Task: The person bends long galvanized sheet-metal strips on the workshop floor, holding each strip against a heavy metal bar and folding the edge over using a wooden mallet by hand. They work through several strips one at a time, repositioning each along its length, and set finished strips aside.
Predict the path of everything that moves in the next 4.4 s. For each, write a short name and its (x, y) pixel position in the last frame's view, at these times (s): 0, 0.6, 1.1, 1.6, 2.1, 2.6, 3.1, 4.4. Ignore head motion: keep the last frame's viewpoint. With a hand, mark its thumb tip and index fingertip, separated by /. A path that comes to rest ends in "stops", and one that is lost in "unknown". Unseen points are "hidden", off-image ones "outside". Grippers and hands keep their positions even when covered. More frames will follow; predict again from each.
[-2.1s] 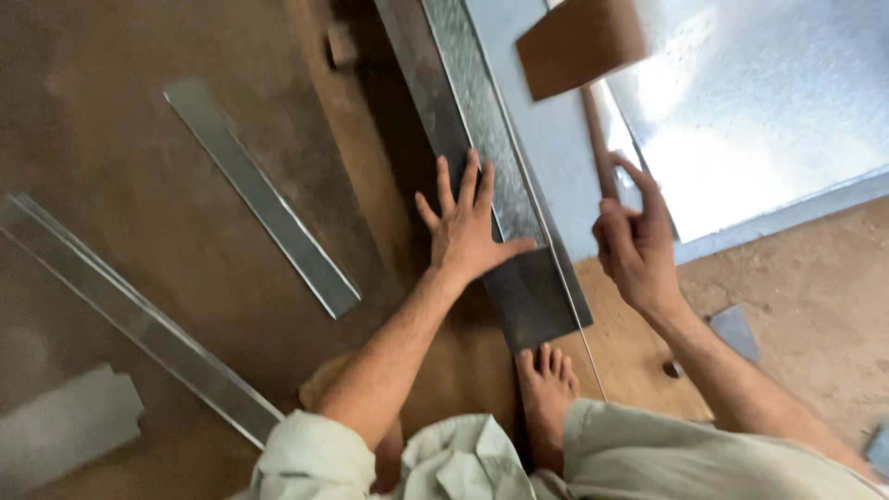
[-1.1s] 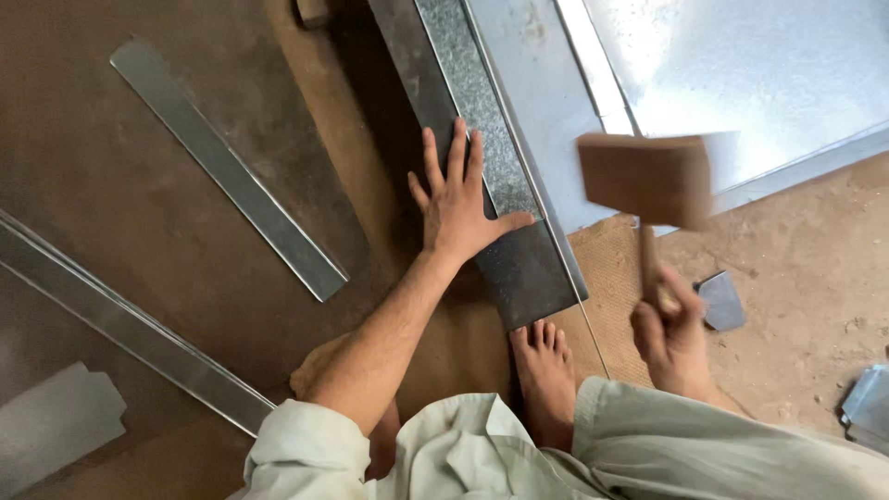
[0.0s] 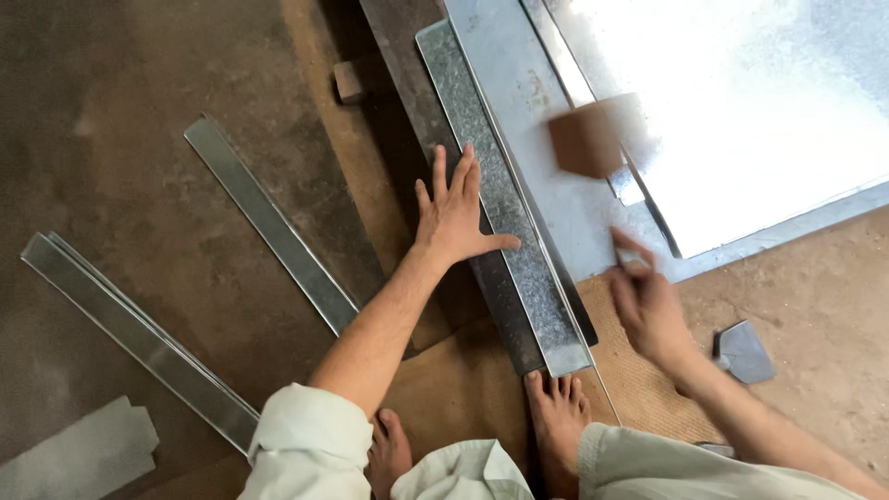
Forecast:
galvanized sheet-metal strip with wired edge: (503, 201) (504, 206) (503, 210) (506, 215) (511, 221) (509, 207) (507, 267) (461, 241)
wooden mallet: (600, 164) (691, 43) (578, 80) (502, 31) (470, 20) (559, 147) (637, 240) (637, 240)
left hand: (515, 249)/(467, 159) (484, 161)/(455, 113) (478, 174)/(435, 83) (479, 174)/(437, 77) (478, 178)/(438, 82) (482, 171)/(440, 73) (448, 208)/(376, 169) (407, 155)/(379, 158)
right hand: (615, 278)/(618, 234) (661, 212)/(689, 164) (579, 193)/(593, 153) (545, 146)/(550, 105) (517, 109)/(522, 70) (593, 236)/(604, 193) (650, 365)/(665, 359) (604, 356)/(610, 375)

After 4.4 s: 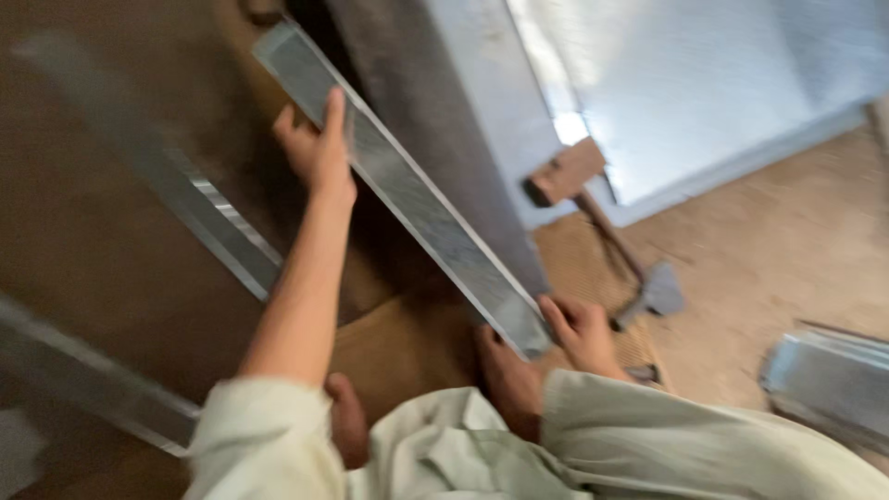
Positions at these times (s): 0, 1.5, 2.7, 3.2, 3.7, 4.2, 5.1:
galvanized sheet-metal strip with wired edge: (406, 192) (428, 165) (421, 149) (417, 133) (423, 154) (423, 155) (431, 159)
wide-bladed steel chisel: (653, 296) (514, 234) (538, 216) (548, 231) (595, 269) (605, 258) (604, 246)
left hand: (339, 91)/(303, 93) (403, 105)/(374, 57) (399, 95)/(365, 53) (403, 90)/(375, 36) (400, 90)/(365, 46) (398, 89)/(363, 45) (403, 106)/(368, 63)
right hand: (548, 303)/(551, 320) (564, 221)/(503, 218) (592, 183)/(537, 188) (619, 203)/(568, 206) (641, 282)/(580, 260) (644, 277)/(577, 254) (661, 229)/(595, 210)

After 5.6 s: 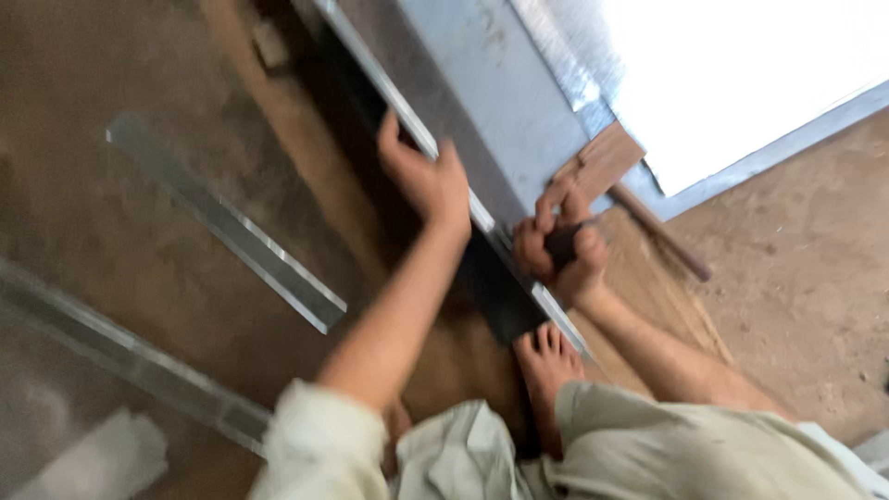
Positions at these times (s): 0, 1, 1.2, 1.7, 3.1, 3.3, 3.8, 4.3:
galvanized sheet-metal strip with wired edge: (451, 178) (476, 206) (482, 219) (487, 223) (472, 202) stops
wide-bladed steel chisel: (553, 247) (516, 219) (583, 209) (569, 201) (482, 84) (429, 88) (398, 26) (386, 25)
left hand: (440, 135)/(389, 104) (433, 132)/(395, 92) (432, 139)/(393, 102) (388, 78)/(348, 44) (351, 18)/(386, 39) (357, 24)/(370, 19) (361, 34)/(367, 25) (360, 23)/(368, 23)
right hand: (599, 239)/(548, 220) (595, 170)/(549, 193) (600, 206)/(559, 206) (645, 194)/(552, 197) (514, 44)/(467, 61) (472, 41)/(443, 49) outside/(407, 2) outside/(400, 8)

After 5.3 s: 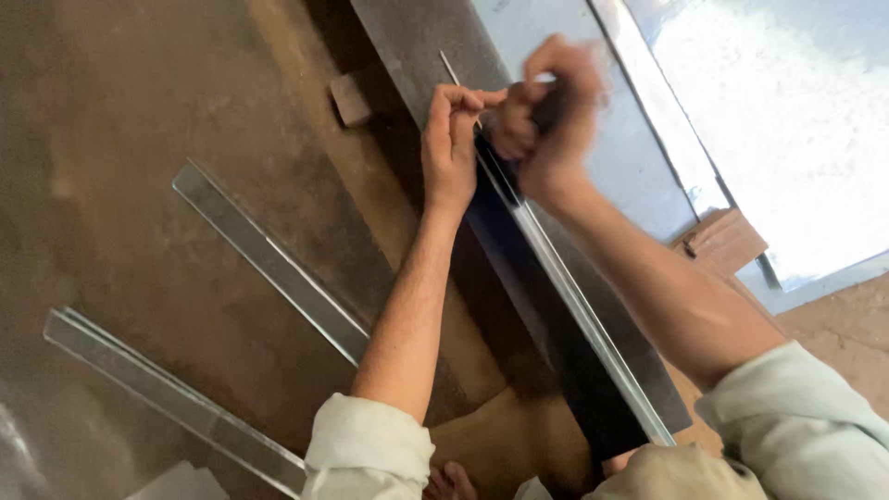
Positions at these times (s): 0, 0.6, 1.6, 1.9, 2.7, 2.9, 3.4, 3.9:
galvanized sheet-metal strip with wired edge: (567, 285) (569, 294) (570, 295) (571, 285) (569, 272) (569, 295) (573, 309) (573, 316)
wide-bladed steel chisel: (525, 136) (518, 142) (570, 202) (598, 221) (578, 162) (593, 237) (615, 277) (642, 315)
left hand: (466, 104)/(474, 106) (465, 99)/(478, 104) (465, 69)/(485, 73) (452, 66)/(478, 51) (457, 76)/(481, 75) (459, 80)/(485, 75) (500, 189)/(466, 151) (500, 173)/(458, 138)
right hand: (616, 49)/(543, 99) (601, 69)/(545, 122) (661, 149)/(589, 183) (739, 160)/(634, 186) (663, 87)/(589, 135) (694, 214)/(612, 219) (696, 242)/(610, 247) (721, 286)/(636, 278)

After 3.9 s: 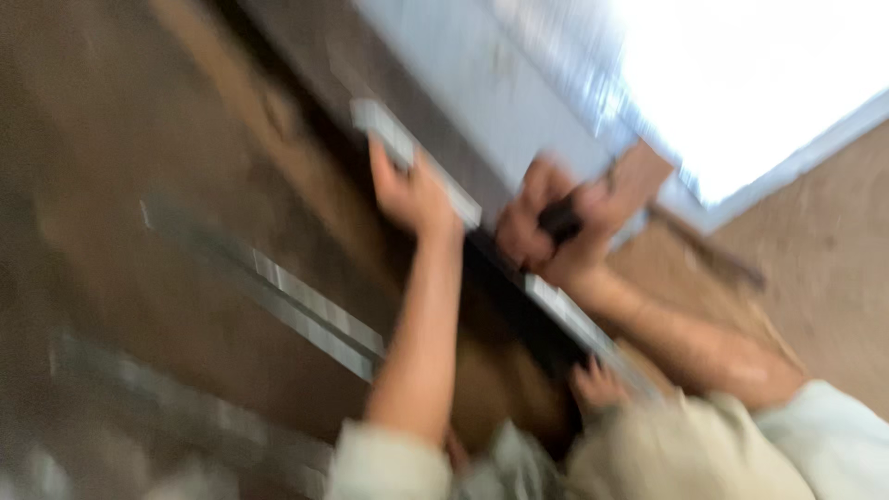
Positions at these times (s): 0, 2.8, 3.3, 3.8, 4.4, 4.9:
galvanized sheet-metal strip with wired edge: (517, 267) hidden hidden (444, 173) (458, 194) (444, 209)
wide-bladed steel chisel: (539, 233) hidden hidden (556, 246) (613, 294) (612, 272)

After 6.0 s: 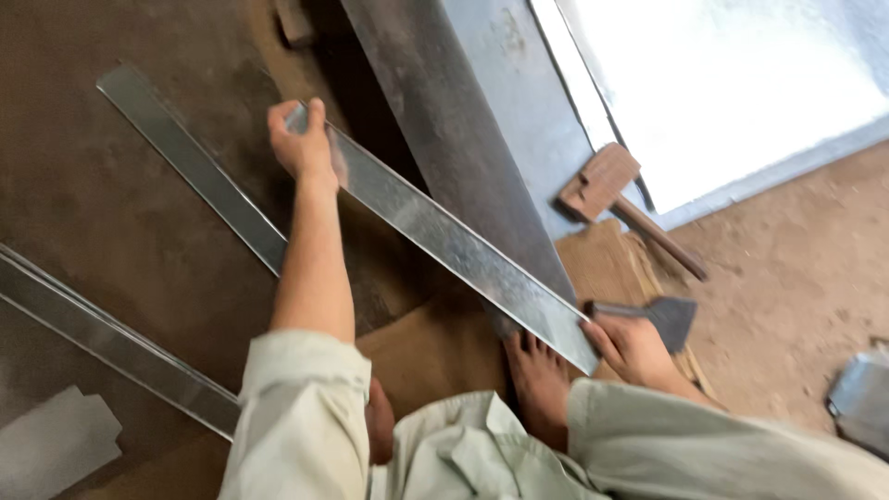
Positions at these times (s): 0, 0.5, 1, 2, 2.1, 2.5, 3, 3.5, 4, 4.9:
galvanized sheet-metal strip with wired edge: (444, 239) (501, 252) (510, 232) (481, 212) (475, 210) (450, 189) (418, 164) (441, 192) (454, 245) outside
wooden mallet: (615, 200) (611, 197) (508, 110) (487, 145) (506, 139) (576, 211) (590, 273) (640, 208) (640, 208) hidden
left hand: (318, 99)/(301, 102) (348, 105)/(332, 112) (385, 91)/(390, 99) (353, 64)/(365, 68) (360, 68)/(374, 69) (408, 141)/(405, 135) (339, 72)/(351, 75) (390, 141)/(349, 119) (318, 104)/(294, 103) outside
right hand: (589, 329)/(598, 339) (655, 247)/(673, 235) (561, 193)/(565, 163) (562, 218)/(553, 174) (580, 228)/(568, 182) (617, 282)/(609, 263) (642, 335)/(629, 316) (633, 315)/(633, 297) (616, 335)/(624, 341) (325, 104)/(361, 105)

